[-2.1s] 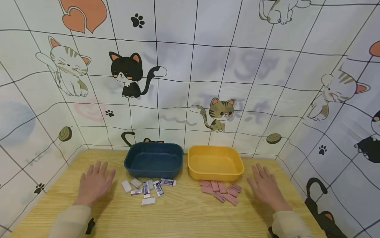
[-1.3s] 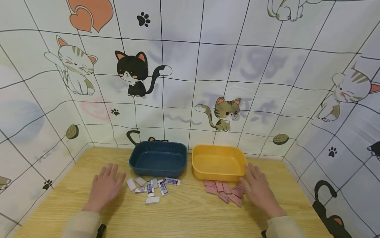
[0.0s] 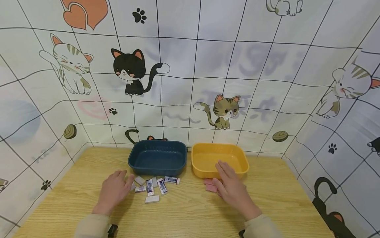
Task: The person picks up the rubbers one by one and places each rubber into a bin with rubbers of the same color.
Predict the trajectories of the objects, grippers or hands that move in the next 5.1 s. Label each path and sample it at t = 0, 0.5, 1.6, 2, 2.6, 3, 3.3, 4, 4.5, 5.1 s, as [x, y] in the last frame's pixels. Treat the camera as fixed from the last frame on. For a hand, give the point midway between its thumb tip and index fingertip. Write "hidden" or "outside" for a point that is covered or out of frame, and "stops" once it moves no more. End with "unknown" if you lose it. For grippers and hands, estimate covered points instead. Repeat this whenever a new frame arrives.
white eraser: [133, 186] [133, 186] [133, 186] [131, 183] [130, 180] [131, 171] [136, 167] [145, 163] [147, 162] hidden
left hand: [131, 174] [134, 177] [134, 185] [134, 184] [131, 180] [131, 171] [137, 167] [146, 163] [147, 163] [149, 159]
right hand: [217, 172] [207, 175] [184, 186] [183, 186] [182, 185] [182, 185] [182, 184] [182, 185] [180, 186] [179, 187]

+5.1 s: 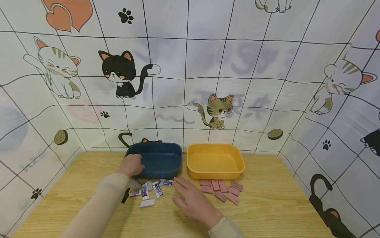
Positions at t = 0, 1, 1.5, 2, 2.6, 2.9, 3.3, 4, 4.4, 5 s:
left hand: [144, 162] [142, 167] [142, 165] [143, 167] [151, 165] [154, 165] [158, 165] [171, 171] [179, 176] [188, 185]
right hand: [174, 189] [175, 190] [175, 190] [182, 187] [194, 183] [200, 183] [205, 184] [208, 190] [212, 195] [212, 194]

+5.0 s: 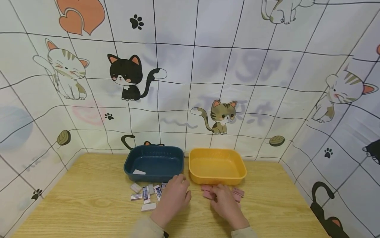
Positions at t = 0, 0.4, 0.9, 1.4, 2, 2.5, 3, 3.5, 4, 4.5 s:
pink eraser: [207, 194] [206, 195] [205, 198] [205, 182] [201, 171] [197, 171] [196, 173] stops
right hand: [214, 200] [210, 199] [207, 198] [209, 185] [203, 175] [199, 173] [198, 174] [199, 175] [200, 174] [205, 171]

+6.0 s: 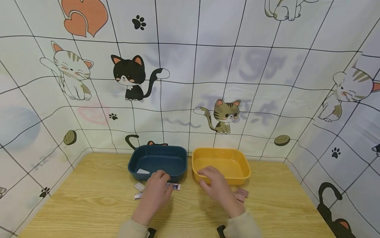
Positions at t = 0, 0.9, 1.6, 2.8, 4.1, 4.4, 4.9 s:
left hand: [172, 182] [155, 185] [144, 188] [143, 188] [138, 189] [138, 188] [141, 192]
right hand: [200, 177] [188, 190] [179, 198] [171, 205] stops

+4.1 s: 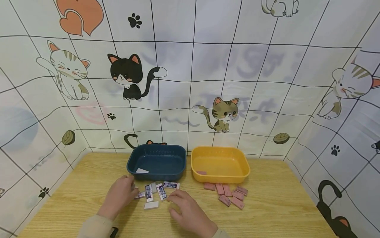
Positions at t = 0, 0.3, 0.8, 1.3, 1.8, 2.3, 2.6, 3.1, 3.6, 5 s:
off-white eraser: [134, 186] [135, 186] [136, 188] [139, 188] [144, 182] [148, 178] [148, 175] [151, 171] [152, 169] [155, 168]
left hand: [137, 188] [137, 188] [140, 191] [143, 190] [146, 186] [149, 182] [149, 179] [153, 174] [154, 170] [158, 169]
right hand: [170, 205] [170, 205] [171, 204] [172, 200] [173, 196] [172, 192] [172, 191] [173, 189] [174, 188] [173, 192]

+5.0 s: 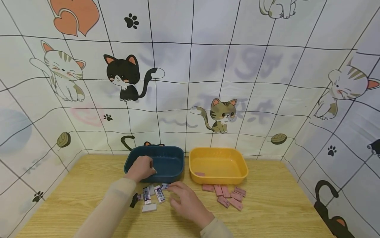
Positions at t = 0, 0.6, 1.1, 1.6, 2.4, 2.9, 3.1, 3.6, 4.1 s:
left hand: [156, 171] [156, 172] [155, 172] [154, 170] [159, 168] [164, 170] [165, 170] [173, 177] [180, 183]
right hand: [171, 194] [171, 196] [173, 195] [175, 195] [187, 192] [196, 188] [199, 186] [204, 187] [205, 190]

